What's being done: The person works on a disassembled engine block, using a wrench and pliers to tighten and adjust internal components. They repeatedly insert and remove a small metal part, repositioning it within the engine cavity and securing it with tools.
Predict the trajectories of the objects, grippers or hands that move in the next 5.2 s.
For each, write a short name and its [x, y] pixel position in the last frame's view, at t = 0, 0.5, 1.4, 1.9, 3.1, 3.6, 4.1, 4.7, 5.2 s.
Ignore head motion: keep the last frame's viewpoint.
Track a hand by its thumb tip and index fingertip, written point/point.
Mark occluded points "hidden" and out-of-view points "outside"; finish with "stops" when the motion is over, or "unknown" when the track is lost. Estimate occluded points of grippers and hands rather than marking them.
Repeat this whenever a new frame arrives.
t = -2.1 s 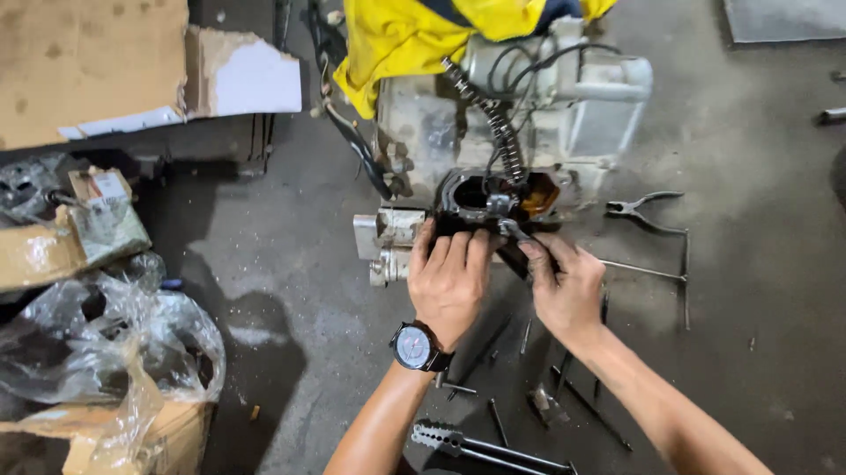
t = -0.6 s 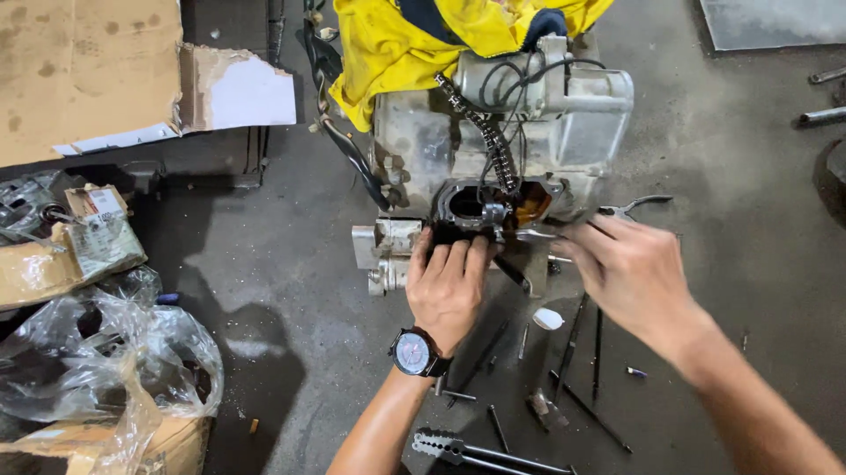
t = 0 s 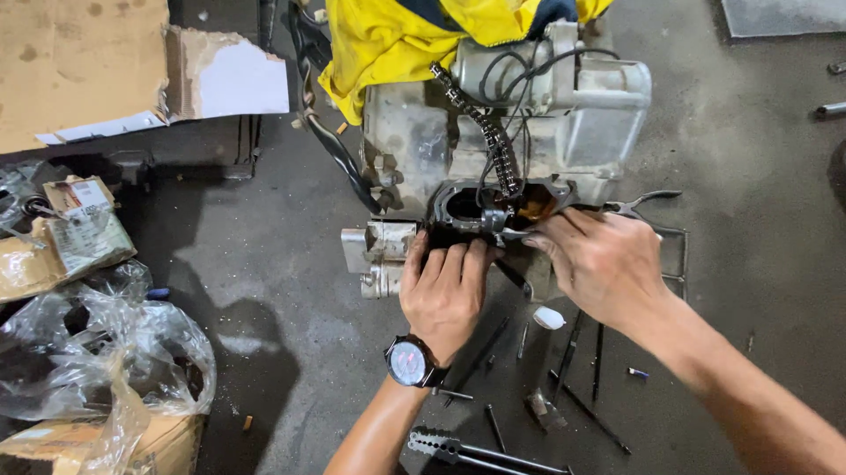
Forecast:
silver combination wrench: [531, 236] [553, 245] [525, 247] [539, 238] [531, 238] [525, 252] [544, 238] [523, 245] [541, 237]
right hand: [534, 239]/[542, 232] [557, 253]/[566, 242] [525, 246]/[530, 246] [545, 247]/[559, 233] [538, 244]/[548, 232] [529, 247]/[529, 246] [552, 245]/[573, 239] [523, 245]/[526, 246] [545, 240]/[568, 236]

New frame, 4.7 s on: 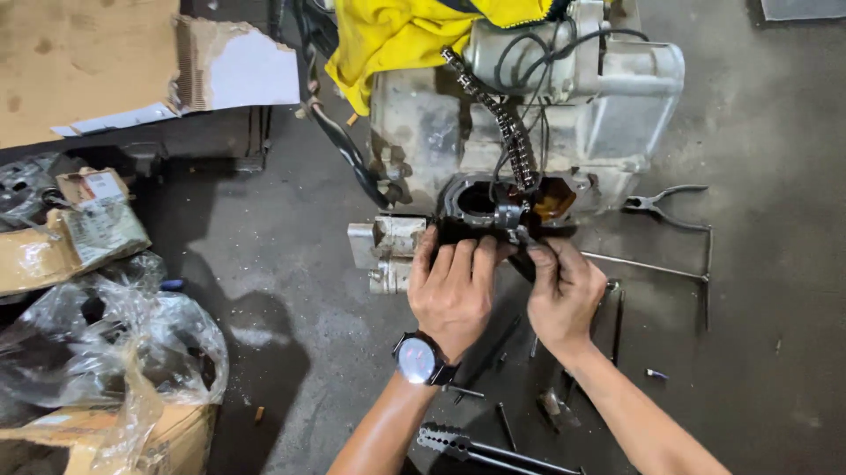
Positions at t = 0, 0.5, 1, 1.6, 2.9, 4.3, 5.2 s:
silver combination wrench: [533, 245] [555, 246] [536, 232] [535, 250] [566, 250] [573, 247] [537, 237]
right hand: [532, 246]/[536, 247] [556, 242]/[580, 239] [547, 244]/[561, 227] [543, 251]/[549, 244] [576, 256]/[584, 242] [580, 251]/[590, 241] [544, 241]/[554, 234]

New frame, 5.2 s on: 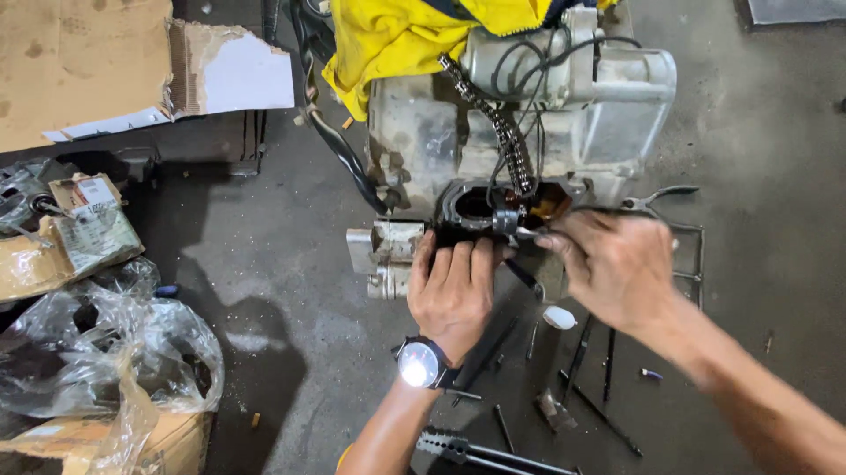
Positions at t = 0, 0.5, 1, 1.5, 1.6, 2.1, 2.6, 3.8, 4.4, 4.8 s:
silver combination wrench: [539, 236] [536, 247] [541, 240] [562, 359] [523, 375] [514, 387] stops
dark metal stud bolt with nuts: hidden hidden hidden hidden hidden hidden hidden hidden [518, 243] [536, 247]
left hand: [501, 246]/[483, 235] [503, 248]/[483, 233] [498, 248]/[487, 240] [517, 244]/[494, 247] [515, 240]/[498, 245] [533, 240]/[502, 259] [527, 238]/[505, 254] [541, 254]/[515, 237] [520, 255]/[505, 258] [500, 259]/[501, 245]
right hand: [545, 240]/[555, 232] [533, 247]/[541, 253] [558, 252]/[559, 236] [558, 372]/[562, 362] [529, 378]/[526, 370] [518, 346]/[516, 335] [548, 256]/[532, 248] [540, 234]/[522, 239] [539, 239]/[524, 235] [547, 242]/[525, 244]

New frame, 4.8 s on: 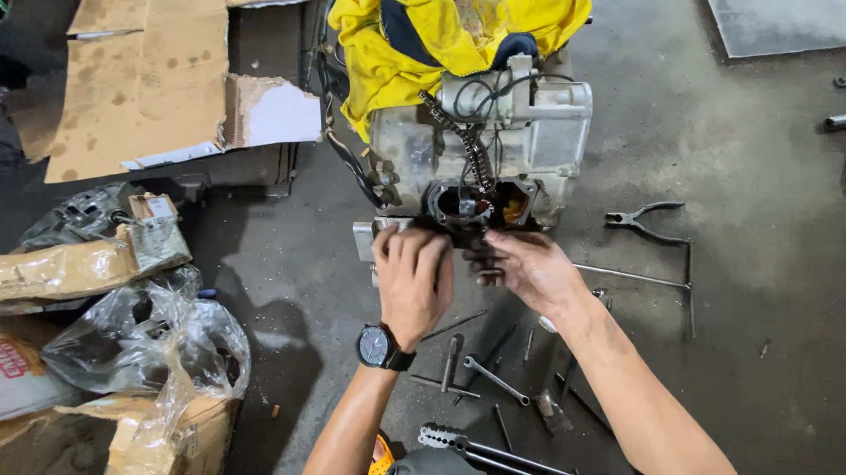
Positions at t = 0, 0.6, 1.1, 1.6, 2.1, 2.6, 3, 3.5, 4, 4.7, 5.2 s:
black-handled pliers: [640, 220] [640, 220] [640, 220] [640, 220] [640, 220] [640, 220] [630, 226] [681, 294] [492, 281] [475, 270] [482, 269]
dark metal stud bolt with nuts: [485, 241] [492, 255] [488, 248] [486, 246] [483, 248] [462, 332] [462, 335] [463, 338] [459, 292] [449, 284] [473, 332]
left hand: [445, 248]/[440, 233] [469, 271]/[482, 269] [463, 237]/[485, 245] [461, 236]/[484, 246] [460, 233]/[479, 248] [483, 333]/[477, 328] [466, 386]/[460, 361] [477, 336]/[475, 325] [454, 294]/[460, 273] [452, 296]/[452, 271] [457, 316]/[461, 292]
right hand: [492, 235]/[478, 240] [501, 234]/[493, 237] [496, 234]/[486, 241] [497, 235]/[488, 242] [493, 244]/[480, 248] [590, 272]/[593, 264] [642, 254]/[632, 213] [670, 291]/[658, 296] [498, 308]/[477, 288] [472, 288]/[462, 277] [481, 284]/[470, 282]

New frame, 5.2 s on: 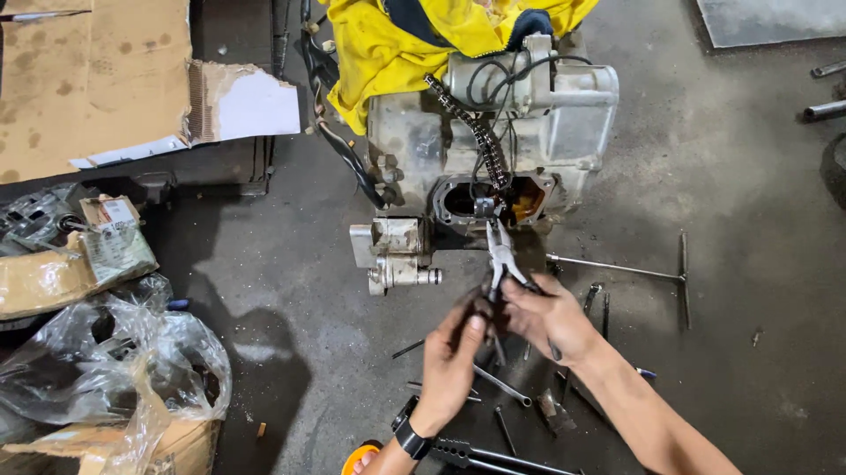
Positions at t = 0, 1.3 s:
black-handled pliers: [505, 270] [524, 402]
dark metal stud bolt with nuts: [494, 336] [469, 362]
left hand: [478, 321]/[477, 294] [480, 369]/[486, 358]
right hand: [502, 286]/[490, 283] [519, 428]/[511, 417]

